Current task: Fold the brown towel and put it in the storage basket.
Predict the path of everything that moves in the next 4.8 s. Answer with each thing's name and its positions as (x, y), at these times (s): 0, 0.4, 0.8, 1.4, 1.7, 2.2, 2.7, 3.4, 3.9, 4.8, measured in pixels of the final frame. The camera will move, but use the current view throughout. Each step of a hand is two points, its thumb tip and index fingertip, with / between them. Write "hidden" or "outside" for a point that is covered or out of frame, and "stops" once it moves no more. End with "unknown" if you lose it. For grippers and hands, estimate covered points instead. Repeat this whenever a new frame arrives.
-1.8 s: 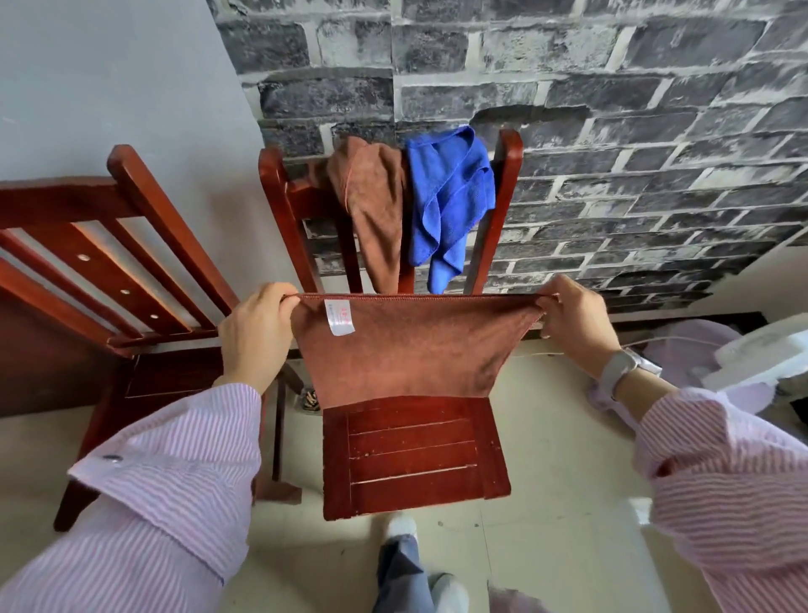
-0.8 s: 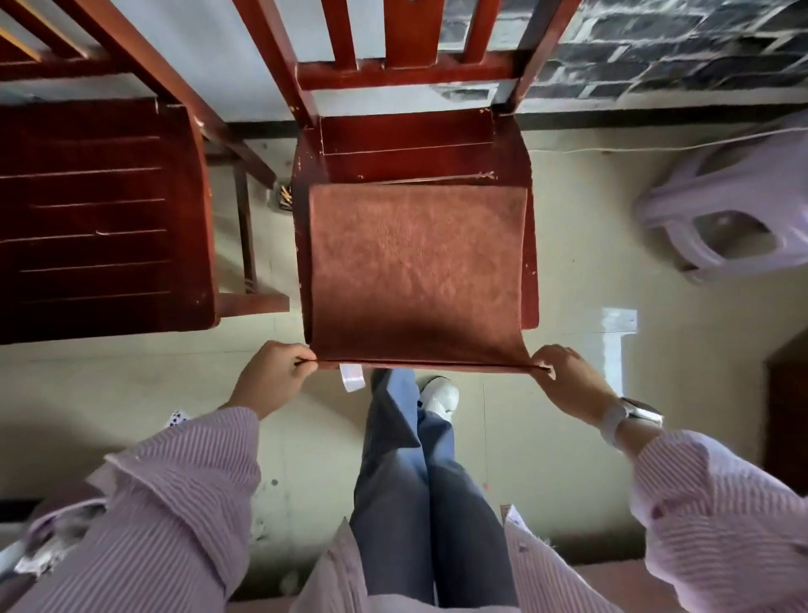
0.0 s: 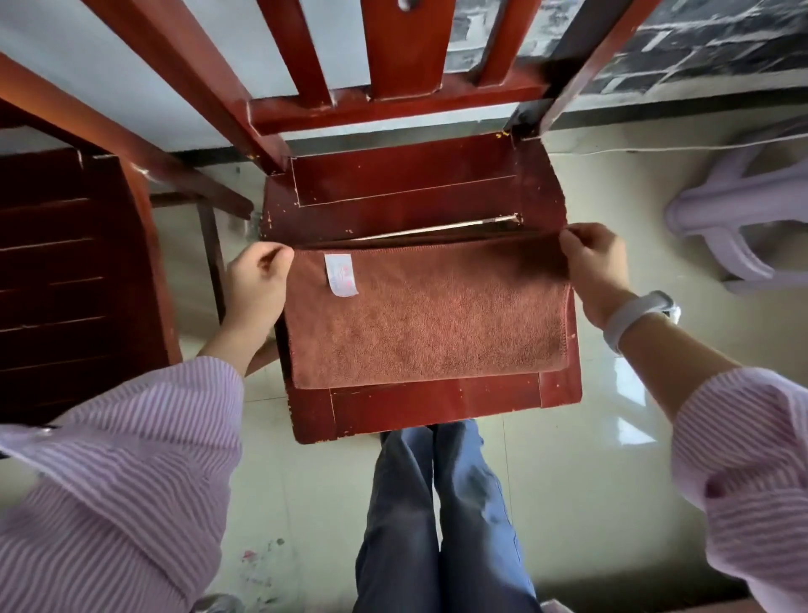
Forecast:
brown towel: (428, 313) (428, 306) (428, 304) (425, 306) (427, 306) (426, 303) (422, 300) (430, 300) (426, 300) (372, 307)
left hand: (286, 248)/(289, 244) (289, 235)/(287, 242) (297, 231)/(293, 242) (295, 232)/(304, 227) (291, 235)/(300, 231) (295, 226)/(289, 229) (379, 296)/(372, 255) (374, 307)/(350, 271) (424, 359)/(412, 313) (324, 345)/(327, 338)
right hand: (565, 232)/(558, 225) (557, 221)/(551, 220) (567, 218)/(576, 219) (392, 230)/(385, 231) (412, 228)/(415, 231) (439, 219)/(432, 210) (424, 288)/(412, 247) (569, 273)/(572, 267) (552, 297)/(554, 301) (390, 267)/(378, 269)

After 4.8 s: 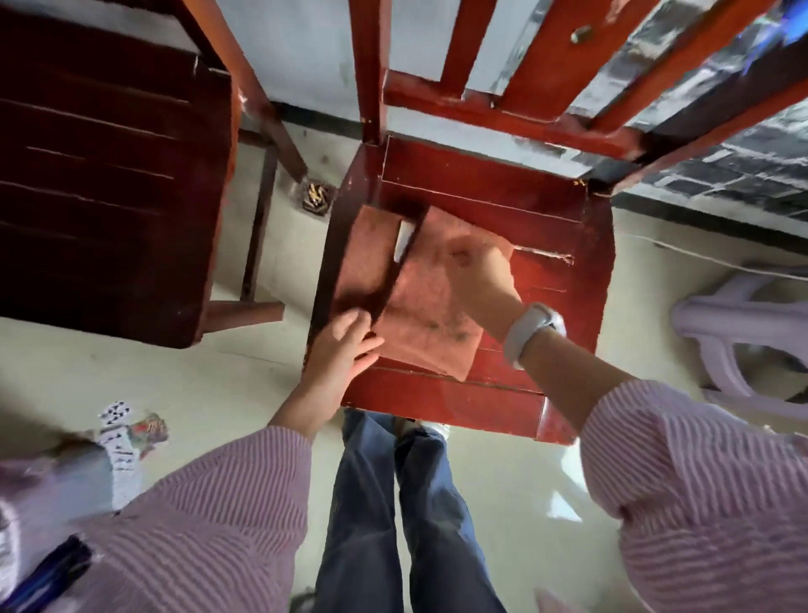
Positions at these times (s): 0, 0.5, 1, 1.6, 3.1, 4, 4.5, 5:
brown towel: (420, 291) (414, 286) (386, 286) (400, 287) (460, 302) (694, 442) outside outside
left hand: (366, 310)/(363, 308) (380, 318)/(372, 308) (328, 328)/(331, 326) (379, 296)/(369, 252) (418, 255)/(401, 240) (665, 339)/(632, 291) outside outside
right hand: (453, 260)/(438, 258) (428, 212)/(423, 214) (352, 207)/(355, 210) (424, 284)/(426, 242) (508, 321)/(508, 327) (805, 491)/(793, 474) outside outside

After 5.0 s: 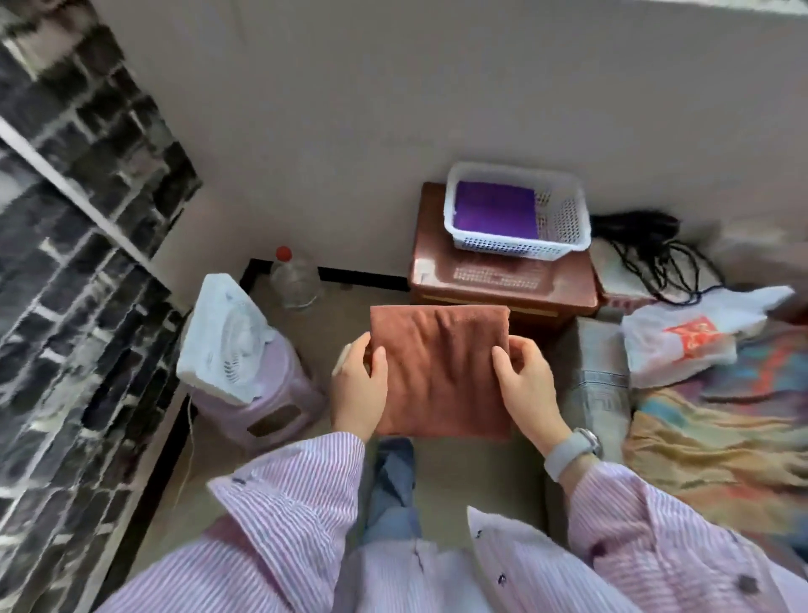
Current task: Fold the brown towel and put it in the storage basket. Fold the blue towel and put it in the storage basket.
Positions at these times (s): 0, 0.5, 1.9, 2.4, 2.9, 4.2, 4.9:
brown towel: (441, 370) (502, 203) (498, 216) (504, 206) (504, 206) hidden hidden
left hand: (376, 345)/(368, 329) (457, 178)/(456, 175) (492, 203)/(486, 186) (484, 179)/(478, 180) (295, 266)/(278, 264) unknown
right hand: (494, 345)/(495, 337) (548, 189)/(548, 188) (505, 209)/(508, 193) (513, 182)/(507, 189) (354, 234)/(333, 226) unknown

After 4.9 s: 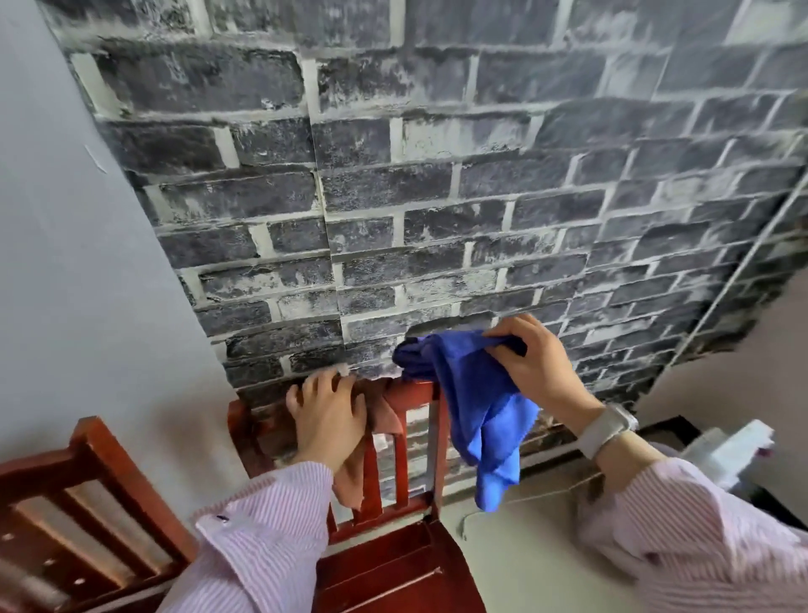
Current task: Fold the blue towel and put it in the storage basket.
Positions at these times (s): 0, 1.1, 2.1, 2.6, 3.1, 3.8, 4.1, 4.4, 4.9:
blue towel: (484, 402) (725, 488) (616, 568) (586, 604) outside outside outside outside outside
left hand: (358, 395)/(351, 379) (709, 447)/(713, 443) (513, 441)/(516, 457) (509, 505)/(500, 504) (501, 537)/(490, 517) outside/(483, 558) (472, 588)/(464, 575) (464, 584)/(461, 559) (444, 578)/(452, 583)
right hand: (496, 350)/(483, 340) outside (712, 536)/(697, 543) (693, 586)/(677, 574) outside/(686, 604) outside outside outside outside

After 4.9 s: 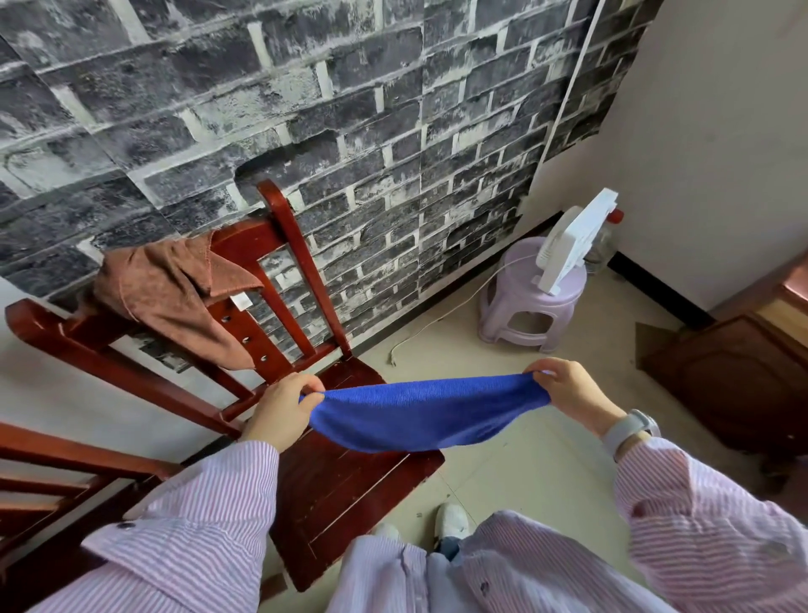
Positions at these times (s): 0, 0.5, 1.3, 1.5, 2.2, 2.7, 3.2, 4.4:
blue towel: (424, 412) (414, 416) (290, 374) (298, 393) (351, 466) (348, 462) (346, 462) (340, 477)
left hand: (317, 390)/(323, 391) (326, 403)/(324, 393) (163, 417)/(172, 400) (188, 465)/(196, 447) (308, 589)/(314, 570) (281, 467)/(274, 450) (265, 453)/(264, 454) (242, 494)/(245, 488)
right hand: (539, 374)/(523, 378) (499, 398)/(499, 380) (398, 320)/(389, 316) (395, 355)/(385, 351) (437, 507)/(430, 497) (388, 404)/(379, 392) (385, 388)/(385, 388) (412, 394)/(411, 394)

